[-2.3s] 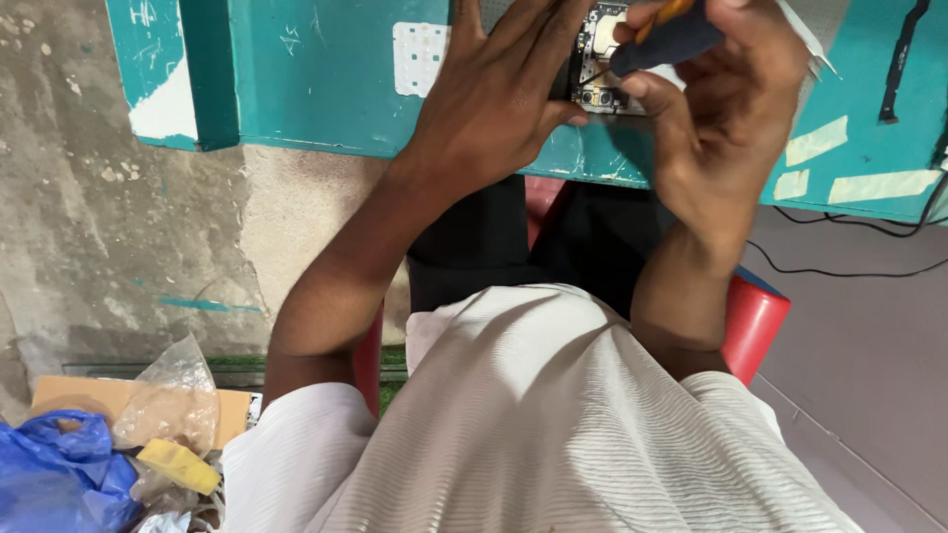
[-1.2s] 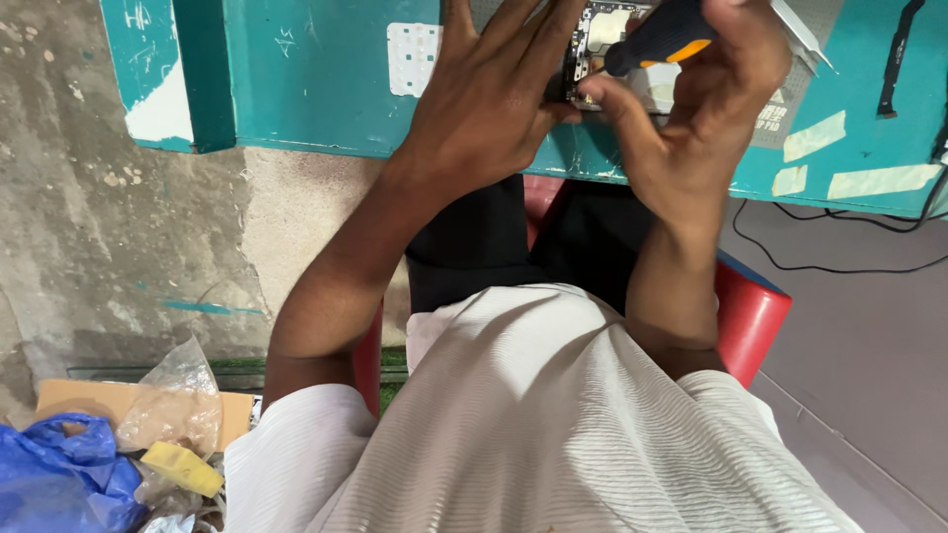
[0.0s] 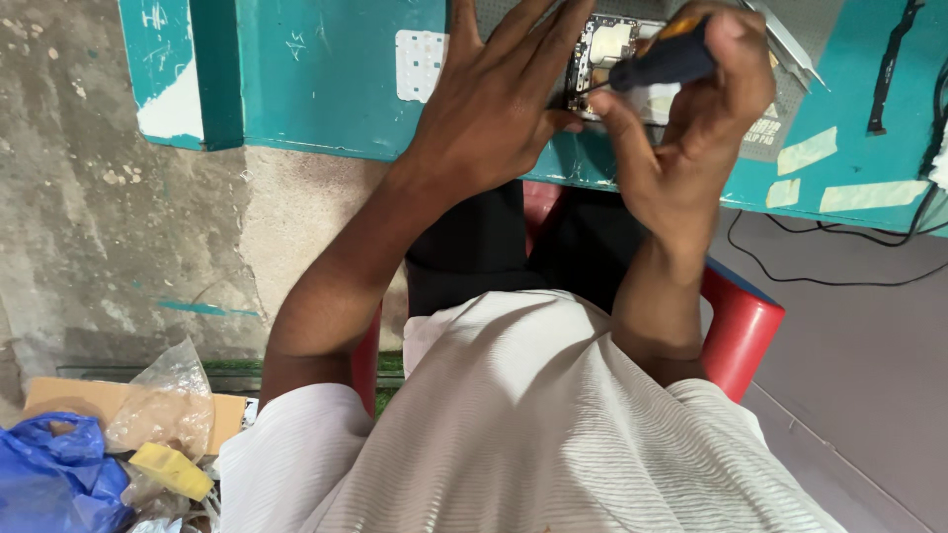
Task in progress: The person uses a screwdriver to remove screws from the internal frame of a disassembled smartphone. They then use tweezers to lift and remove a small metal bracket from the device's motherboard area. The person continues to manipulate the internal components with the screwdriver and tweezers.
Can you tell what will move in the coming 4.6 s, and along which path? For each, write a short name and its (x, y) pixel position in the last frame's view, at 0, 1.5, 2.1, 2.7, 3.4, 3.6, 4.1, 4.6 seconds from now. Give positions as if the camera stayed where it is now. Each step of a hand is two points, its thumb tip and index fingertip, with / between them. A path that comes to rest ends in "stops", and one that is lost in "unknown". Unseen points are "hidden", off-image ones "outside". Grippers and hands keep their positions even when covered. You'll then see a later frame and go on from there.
left hand: (572, 120)/outside (575, 123)/outside (576, 126)/outside (577, 124)/outside (570, 111)/(570, 62) (547, 76)/(566, 68) (557, 87)/(569, 91) (556, 90)/(570, 87)
right hand: (597, 90)/(715, 41) (588, 98)/(728, 18) (599, 94)/(703, 40) (585, 93)/(706, 25) (595, 102)/(725, 33) (603, 82)/(736, 15) (605, 102)/(709, 36) (596, 106)/(708, 36)

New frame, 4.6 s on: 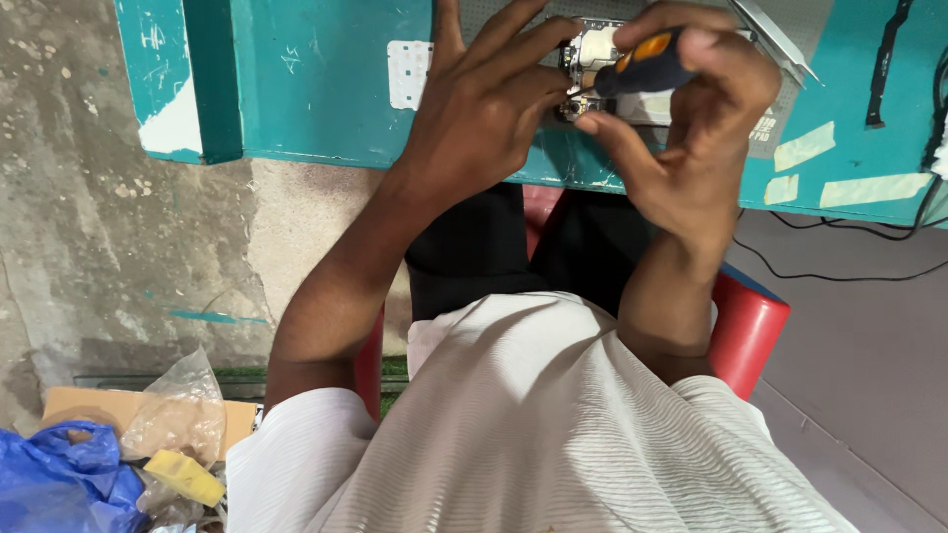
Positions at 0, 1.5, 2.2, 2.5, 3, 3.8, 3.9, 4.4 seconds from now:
dark blue and orange screwdriver: (640, 70) (646, 68) (688, 37) (693, 26) (695, 33) (685, 48) (680, 48) (640, 40)
left hand: (549, 93)/(563, 90) (529, 68)/(559, 39) (538, 76)/(561, 48) (550, 91)/(563, 48) (552, 98)/(557, 50) stops
right hand: (586, 109)/(690, 38) (585, 109)/(700, 39) (623, 52)/outside (632, 45)/(804, 2) (638, 52)/(814, 9) (619, 58)/(791, 26) (614, 58)/(782, 20) (590, 66)/(681, 9)

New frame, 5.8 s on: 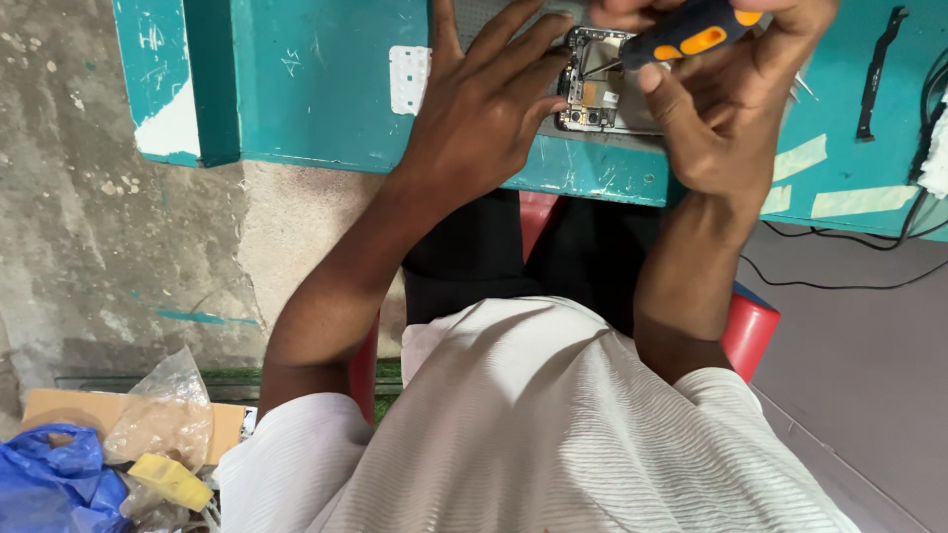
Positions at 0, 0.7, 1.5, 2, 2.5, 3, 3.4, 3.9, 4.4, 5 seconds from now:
dark blue and orange screwdriver: (673, 37) (652, 29) (655, 29) (659, 30) (659, 30) (655, 37) (674, 31) (678, 21) (683, 27) (692, 13)
left hand: (556, 103)/(564, 57) (555, 101)/(563, 59) (555, 104)/(561, 60) (556, 104)/(562, 61) (558, 101)/(564, 60) (402, 245)/(395, 236) (352, 345)/(342, 348) (354, 358)/(345, 380) (361, 367)/(334, 382) (362, 342)/(356, 352)
right hand: (630, 67)/(725, 0) (613, 63)/outside (612, 71)/outside (644, 52)/outside (612, 60)/outside (596, 85)/outside (625, 75)/outside (610, 72)/outside (615, 59)/outside (623, 56)/outside

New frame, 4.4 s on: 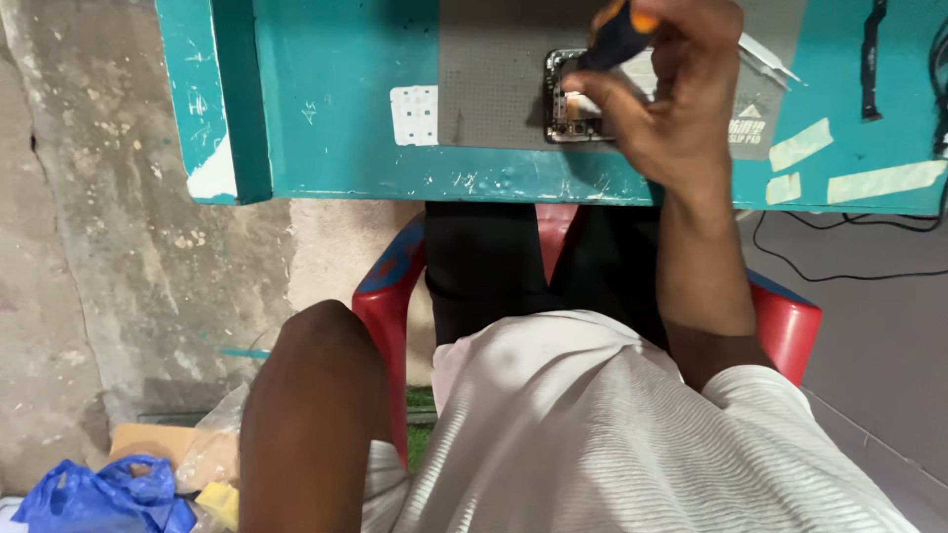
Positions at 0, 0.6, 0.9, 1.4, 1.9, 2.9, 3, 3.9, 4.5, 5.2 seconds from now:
dark blue and orange screwdriver: (612, 43) (613, 31) (629, 18) (614, 25) (641, 15) (709, 28) (704, 29) (637, 51) (625, 53) (618, 54)
left hand: (365, 361)/(343, 376) (365, 338)/(362, 349) (369, 339)/(367, 351) (377, 325)/(362, 357) (383, 319)/(377, 347) (573, 121)/(557, 99) (561, 113)/(547, 98) (505, 90)/(513, 84) (529, 104)/(521, 79) (533, 104)/(523, 79)
right hand: (566, 76)/outside (571, 73)/outside (588, 69)/outside (582, 68)/outside (592, 63)/outside (673, 53)/outside (671, 57)/outside (599, 80)/outside (587, 81)/(697, 4) (573, 90)/(667, 9)

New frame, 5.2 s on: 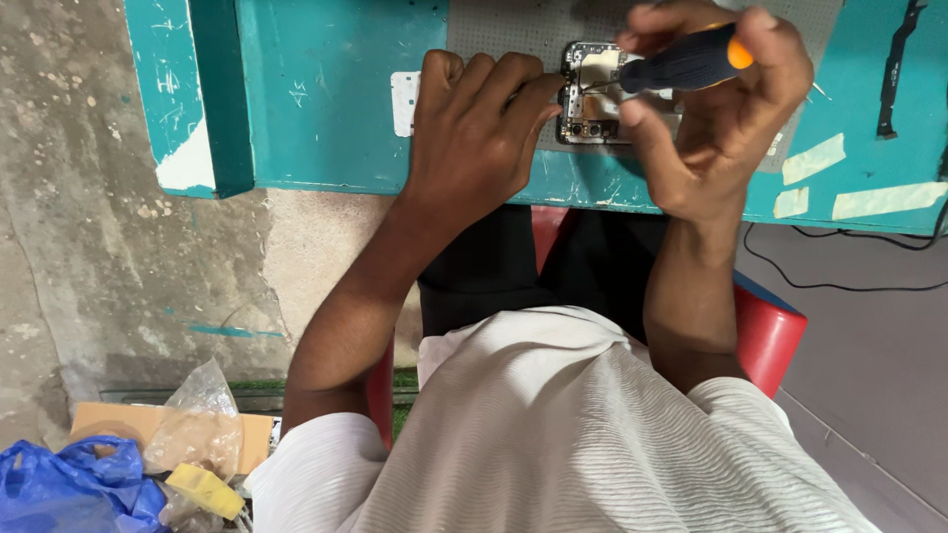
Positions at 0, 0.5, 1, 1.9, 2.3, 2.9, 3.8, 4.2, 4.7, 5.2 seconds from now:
dark blue and orange screwdriver: (674, 67) (656, 41) (660, 52) (664, 47) (672, 62) (666, 52) (670, 41) (663, 45) (642, 35) (643, 37)
left hand: (561, 108)/(552, 79) (561, 122)/(563, 75) (566, 128)/(566, 80) stops
right hand: (611, 98)/(749, 26) (602, 84)/(720, 4) (608, 81)/(744, 14) (614, 85)/outside (609, 89)/(748, 13) (619, 75)/outside (618, 59)/(765, 15) (608, 61)/(748, 23) (597, 70)/(709, 0) (599, 53)/outside

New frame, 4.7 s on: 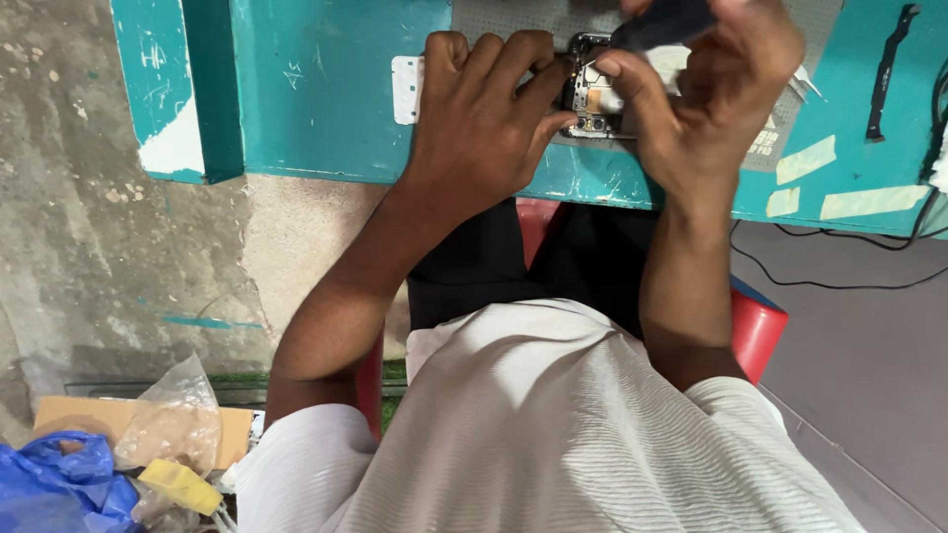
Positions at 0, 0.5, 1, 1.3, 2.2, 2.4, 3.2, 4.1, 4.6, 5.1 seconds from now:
dark blue and orange screwdriver: (655, 27) (659, 28) (647, 23) (641, 25) (658, 22) (657, 18) (658, 9) stops
right hand: (605, 61)/outside (610, 43)/outside (609, 61)/outside (609, 80)/(712, 1) (610, 54)/outside (616, 65)/outside (601, 69)/outside (608, 51)/outside (616, 45)/outside (600, 77)/outside

